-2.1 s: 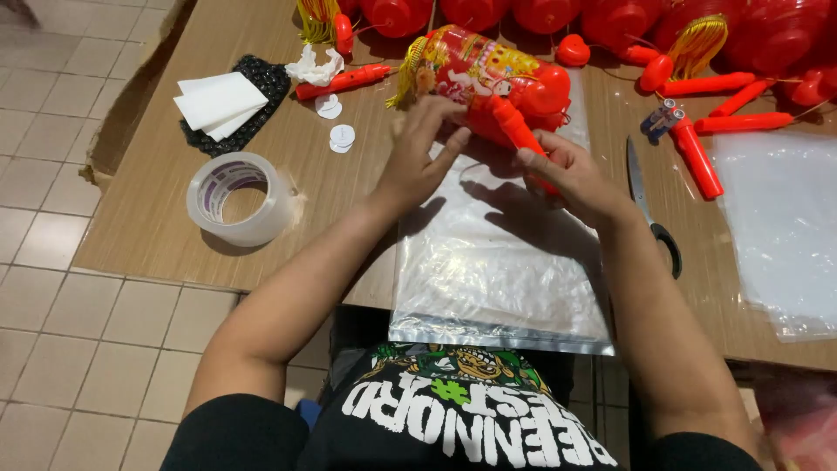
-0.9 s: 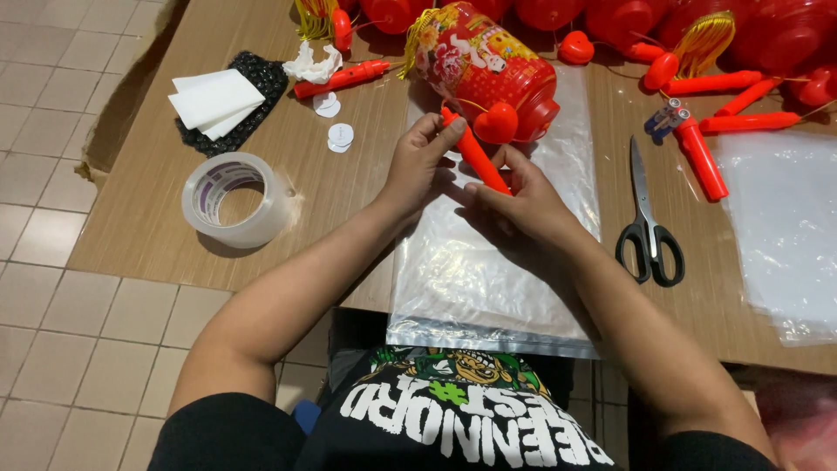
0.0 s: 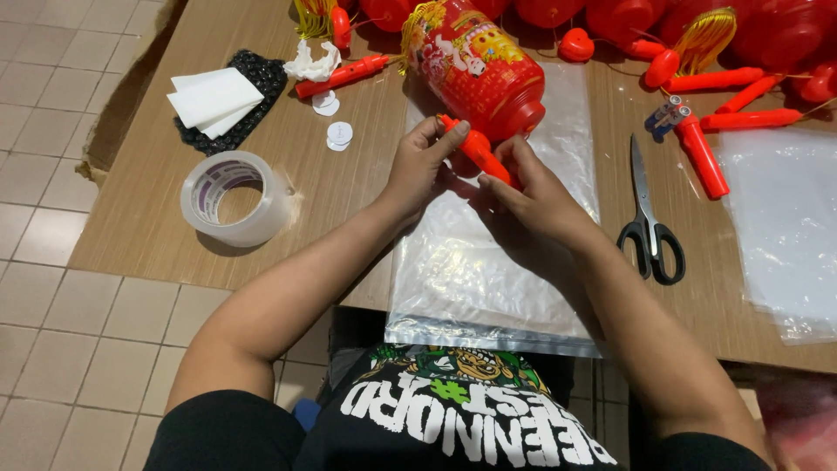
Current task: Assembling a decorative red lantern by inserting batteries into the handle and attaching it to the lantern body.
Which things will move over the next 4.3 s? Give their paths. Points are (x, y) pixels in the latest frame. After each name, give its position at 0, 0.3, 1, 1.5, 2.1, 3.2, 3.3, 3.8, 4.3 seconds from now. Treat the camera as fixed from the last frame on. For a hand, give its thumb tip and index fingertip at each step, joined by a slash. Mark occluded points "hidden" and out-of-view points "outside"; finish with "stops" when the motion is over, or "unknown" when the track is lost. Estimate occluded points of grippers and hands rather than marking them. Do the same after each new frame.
red handle tube: (487, 160) (479, 153) (495, 152) (487, 157) (488, 156) (466, 147) (467, 151) (471, 155) (483, 166)
red handle cap: (449, 124) (443, 127) (439, 130) (436, 126) (431, 123) hidden hidden hidden hidden
blue and white battery: (662, 113) (662, 113) (662, 113) (662, 113) (662, 113) hidden hidden (671, 107) (584, 118)
blue and white battery: (670, 122) (670, 122) (670, 122) (670, 122) (670, 122) hidden hidden (681, 113) (592, 136)
left hand: (465, 120)/(462, 134) (464, 118)/(460, 137) (456, 118)/(451, 142) (453, 114)/(449, 137) (446, 111)/(442, 137) (480, 150)/(473, 146) (483, 153)/(478, 149) (487, 160)/(480, 159) (496, 186)/(489, 170)
right hand: (487, 177)/(492, 163) (485, 165)/(480, 153) (484, 162)/(493, 136) (481, 171)/(484, 161) (482, 169)/(489, 155) (610, 94)/(616, 84) (671, 88)/(692, 68) (661, 108)/(673, 97) (587, 123)/(596, 106)

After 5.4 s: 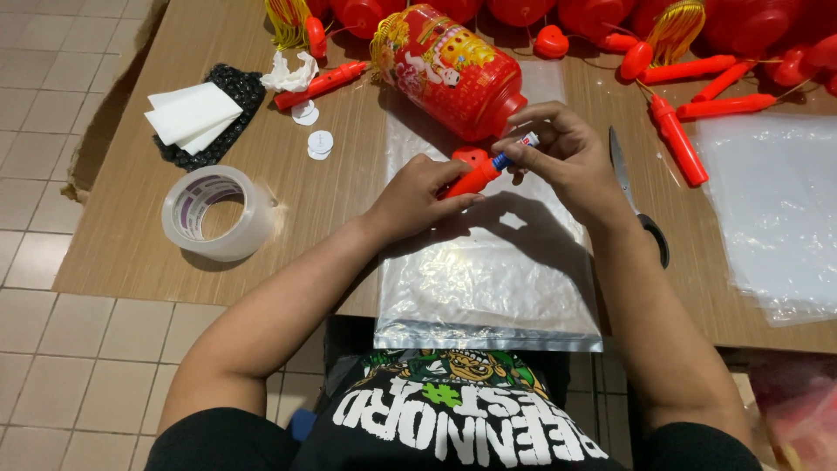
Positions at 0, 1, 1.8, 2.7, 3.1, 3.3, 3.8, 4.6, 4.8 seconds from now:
red handle tube: (469, 182) (531, 148) (496, 171) (487, 180) (486, 183) (484, 182) (484, 180) (487, 174) (492, 175)
red handle cap: hidden (402, 197) (451, 161) (447, 169) (443, 170) (441, 170) (440, 170) (441, 164) (444, 160)
blue and white battery: (515, 150) (544, 99) (470, 157) hidden hidden hidden hidden hidden hidden
left hand: (483, 199)/(473, 184) (391, 173)/(414, 171) (455, 173)/(464, 159) (455, 164)/(449, 180) (450, 157)/(443, 181) (449, 155)/(438, 185) (451, 153)/(435, 192) (453, 178)/(456, 157) (456, 185)/(459, 148)
right hand: (508, 149)/(512, 118) (544, 112)/(527, 107) (486, 188)/(485, 155) (476, 194)/(476, 171) (482, 203)/(470, 168) (482, 201)/(470, 168) (483, 197)/(469, 167) (479, 184)/(466, 163) (480, 182)/(467, 159)

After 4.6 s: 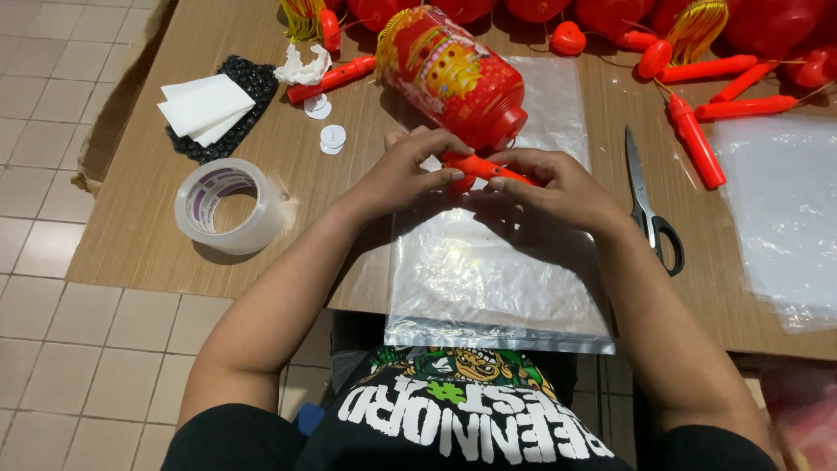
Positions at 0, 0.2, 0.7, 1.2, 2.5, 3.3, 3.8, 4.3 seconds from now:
left hand: (467, 176)/(470, 154) (470, 183)/(474, 145) (465, 168)/(456, 167) (465, 167)/(464, 147) (469, 182)/(471, 161) (465, 163)/(468, 142) stops
right hand: (494, 183)/(480, 161) (495, 180)/(482, 157) (490, 189)/(478, 159) (491, 194)/(477, 164) (497, 178)/(473, 179) (504, 174)/(494, 164) (508, 168)/(500, 178) (498, 170)/(490, 163)

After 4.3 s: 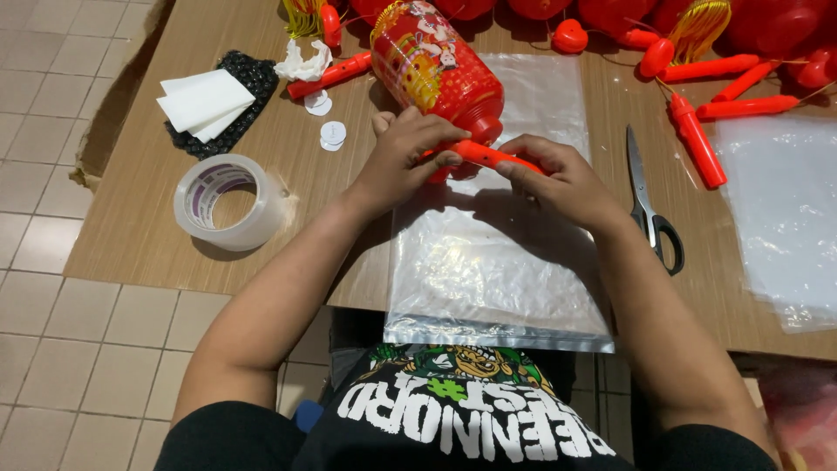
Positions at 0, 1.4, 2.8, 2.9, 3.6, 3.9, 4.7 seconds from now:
red decorated lantern: (437, 71) (437, 71) (470, 94) (478, 101) (440, 91) (433, 117) (416, 135)
red handle tube: (502, 160) (503, 174) (562, 182) (583, 157) (581, 119) (561, 130) (546, 137)
red handle cap: (454, 148) (463, 153) (527, 165) (558, 121) (568, 60) (538, 74) (515, 89)
red heart ornament: (438, 171) (438, 171) (475, 168) (487, 147) (480, 5) (466, 16) (464, 33)
left hand: (464, 160)/(468, 137) (471, 166)/(476, 143) (471, 187)/(470, 105) (471, 188)/(470, 110) (391, 116)/(387, 42) (357, 78)/(423, 66) (360, 71)/(443, 77)
right hand: (499, 167)/(491, 160) (500, 168)/(475, 158) (575, 181)/(535, 178) (601, 157)/(553, 159) (591, 110)/(557, 108) (566, 117)/(536, 116) (545, 127)/(528, 128)

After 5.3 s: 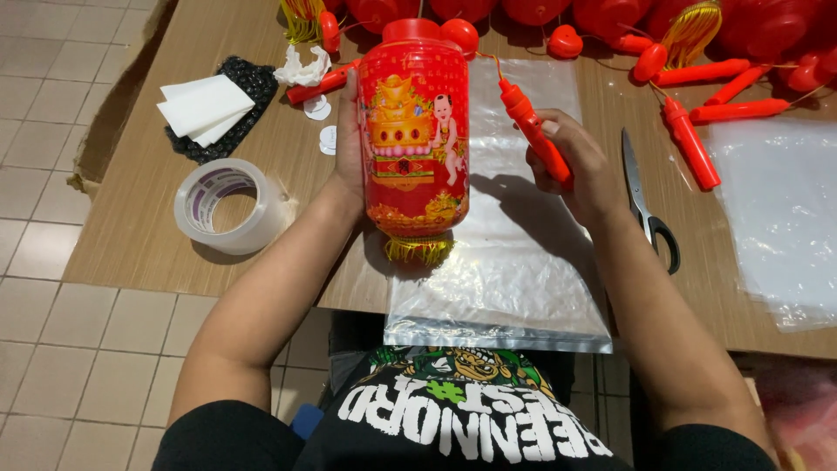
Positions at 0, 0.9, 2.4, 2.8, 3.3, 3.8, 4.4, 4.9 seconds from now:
red decorated lantern: (415, 136) (456, 105) (438, 72) stops
red handle tube: (543, 143) (554, 133) (503, 177) (498, 177) (488, 166) (494, 162) (502, 154) (504, 151)
red handle cap: (510, 93) (543, 71) (460, 154) (452, 156) (453, 144) (444, 149) (449, 147) (449, 142)
red heart ornament: (458, 37) (495, 21) (447, 169) stops
left hand: (354, 72)/(423, 73) (442, 177)/(393, 70) (476, 178)/(476, 151) (465, 171)/(466, 155) (461, 151)/(463, 142) (461, 148)/(445, 153) (462, 142)/(446, 157) (464, 151)/(455, 143)
right hand: (549, 129)/(525, 127) (552, 116)/(545, 133) (509, 178)/(482, 173) (494, 186)/(468, 160) (486, 180)/(473, 169) (477, 178)/(486, 155) (491, 167)/(496, 142) (494, 162)/(501, 139)

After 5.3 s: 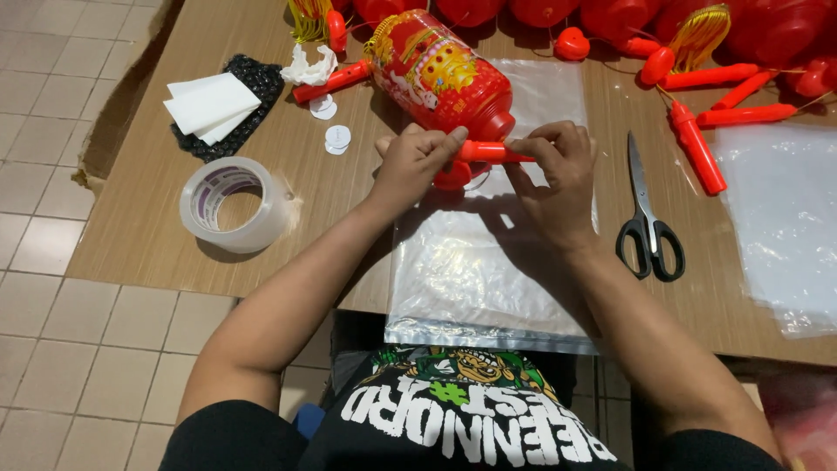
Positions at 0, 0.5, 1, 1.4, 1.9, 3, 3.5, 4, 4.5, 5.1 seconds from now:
red handle tube: (504, 153) (520, 148) (540, 138) (508, 154) (545, 131) (567, 131) (569, 151) (573, 135) stops
red handle cap: (460, 149) (456, 136) (445, 236) stops
blue and white battery: hidden (474, 141) (500, 127) (469, 168) (476, 164) (470, 160) (478, 169) (477, 175) (478, 167) (706, 101)
blue and white battery: hidden hidden hidden hidden hidden (467, 145) (474, 157) (474, 165) (474, 163) (692, 94)
left hand: (463, 131)/(451, 168) (449, 126)/(447, 144) (499, 205)/(485, 168) (415, 108)/(499, 136) (412, 112)/(499, 142) (412, 106)/(497, 138) (420, 115)/(497, 146) (430, 108)/(507, 156) (428, 110)/(502, 156) (429, 112)/(498, 144)
right hand: (505, 153)/(508, 149) (507, 154)/(524, 141) (521, 150)/(538, 125) (517, 159)/(515, 144) (543, 141)/(549, 120) (567, 145)/(569, 123) (483, 185)/(491, 142) (471, 186)/(470, 154) (475, 176)/(468, 151) (683, 96)/(695, 91)

